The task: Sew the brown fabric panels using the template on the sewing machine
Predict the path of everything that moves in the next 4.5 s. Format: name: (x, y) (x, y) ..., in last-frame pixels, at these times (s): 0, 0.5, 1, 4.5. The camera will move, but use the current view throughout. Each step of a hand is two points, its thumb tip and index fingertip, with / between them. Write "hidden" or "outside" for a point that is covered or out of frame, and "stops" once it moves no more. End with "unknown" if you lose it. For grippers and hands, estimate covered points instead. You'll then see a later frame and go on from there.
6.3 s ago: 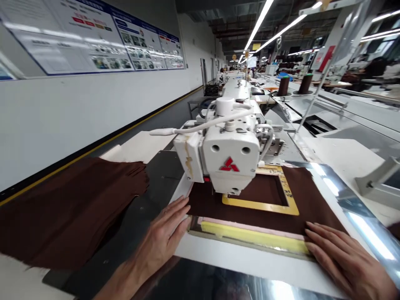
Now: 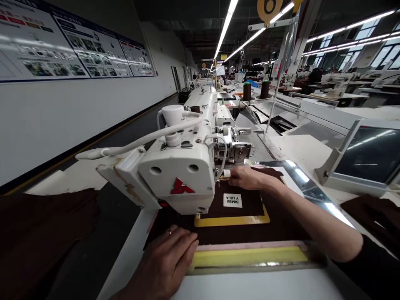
left hand: (193, 245)/(201, 240) (200, 231)/(204, 216) (197, 229)/(202, 217) (186, 209)/(185, 200)
right hand: (232, 182)/(231, 184) (225, 188)/(223, 188) (213, 213)/(214, 214) (208, 213)/(210, 199)

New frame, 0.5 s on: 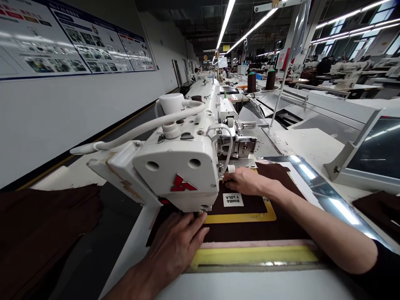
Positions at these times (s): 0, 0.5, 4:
small brown fabric piece with white label: (233, 198) (240, 194) (230, 197)
left hand: (203, 228)/(207, 212) (200, 225)/(205, 214) (188, 205)/(188, 196)
right hand: (229, 184)/(227, 184) (216, 210)/(217, 210) (211, 209)/(213, 195)

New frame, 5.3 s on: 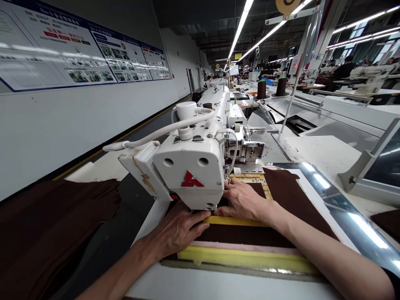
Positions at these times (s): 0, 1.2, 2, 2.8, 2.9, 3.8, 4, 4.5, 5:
left hand: (205, 224)/(212, 214) (198, 222)/(207, 214) stops

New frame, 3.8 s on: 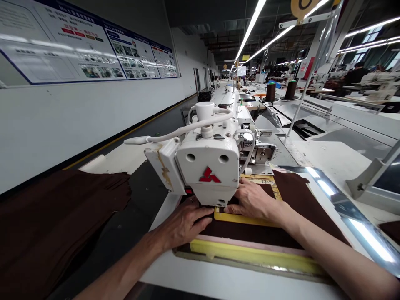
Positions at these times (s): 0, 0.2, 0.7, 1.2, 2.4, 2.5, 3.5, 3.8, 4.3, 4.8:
small brown fabric piece with white label: (245, 200) (246, 201) (246, 197) (245, 197) (248, 218) (249, 221) (250, 235) (250, 235) (253, 236) (249, 235)
large brown fabric panel: (249, 212) (249, 212) (250, 209) (248, 208) (253, 230) (253, 234) (254, 249) (253, 249) (255, 250) (248, 251)
white template board with yellow strip: (252, 256) (252, 256) (252, 250) (251, 250) (259, 296) outside hidden hidden hidden outside
left hand: (209, 219)/(218, 211) (208, 219)/(218, 209) (207, 217)/(217, 208) (208, 218)/(216, 208) (207, 240)/(216, 236) (207, 243)/(216, 240) (215, 247)/(221, 246) (220, 235)/(227, 225) (222, 236)/(226, 217) (225, 232)/(224, 211)
right hand: (225, 210)/(222, 193) (225, 209)/(222, 193) (224, 206)/(221, 191) (224, 205)/(220, 190) (222, 234)/(223, 210) (223, 237)/(222, 212) (220, 255)/(219, 225) (225, 243)/(223, 227) (230, 236)/(226, 225) (265, 234)/(259, 218)

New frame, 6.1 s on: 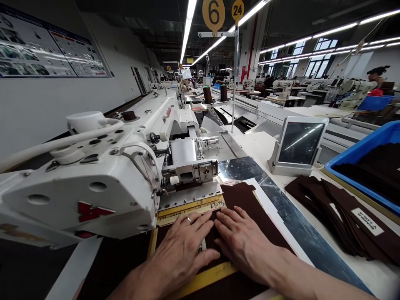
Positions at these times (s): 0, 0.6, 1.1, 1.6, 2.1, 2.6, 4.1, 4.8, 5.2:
small brown fabric piece with white label: (196, 243) (195, 242) (195, 242) (193, 249) (193, 251) (193, 253) (177, 259) (159, 267) (146, 272)
large brown fabric panel: (198, 255) (198, 254) (197, 254) (195, 266) (195, 269) (194, 271) (179, 277) (160, 286) (147, 291)
left hand: (214, 253)/(216, 222) (213, 239)/(227, 216) (214, 240)/(225, 215) (184, 271)/(188, 235) (185, 282)/(187, 245) outside/(189, 248) outside/(178, 249) outside/(170, 251) outside/(162, 250)
right hand: (215, 236)/(212, 223) (222, 240)/(228, 245) (222, 240)/(227, 245) (222, 237)/(222, 242) (206, 252)/(199, 239) (206, 261)/(199, 240) (187, 265)/(184, 244) (171, 271)/(167, 248) (159, 278)/(159, 251)

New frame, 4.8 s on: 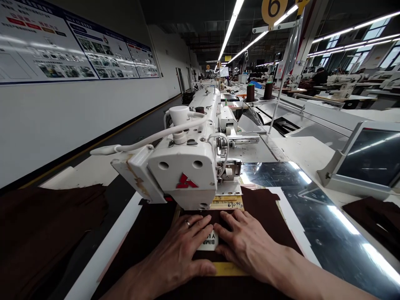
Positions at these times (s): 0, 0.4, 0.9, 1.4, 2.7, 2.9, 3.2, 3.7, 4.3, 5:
small brown fabric piece with white label: (208, 238) (198, 238) (187, 239) (178, 239) (173, 236) stops
large brown fabric panel: (209, 253) (199, 253) (187, 254) (176, 254) (161, 253) (161, 253) (162, 250) stops
left hand: (214, 275)/(216, 229) (207, 271)/(209, 225) (199, 267)/(204, 224) (189, 261)/(196, 222) (201, 256)/(209, 217) (200, 252)/(209, 218) (197, 239)/(208, 220) (197, 248)/(206, 233) (194, 250)/(205, 240) (194, 249)/(205, 238)
right hand: (218, 245)/(214, 226) (208, 247)/(206, 226) (202, 249)/(201, 229) (199, 251)/(195, 235) (222, 262)/(211, 257) (209, 273)/(205, 268) (204, 269)/(205, 265) (207, 271)/(206, 270) (208, 266)/(206, 268) (206, 265)/(207, 264)

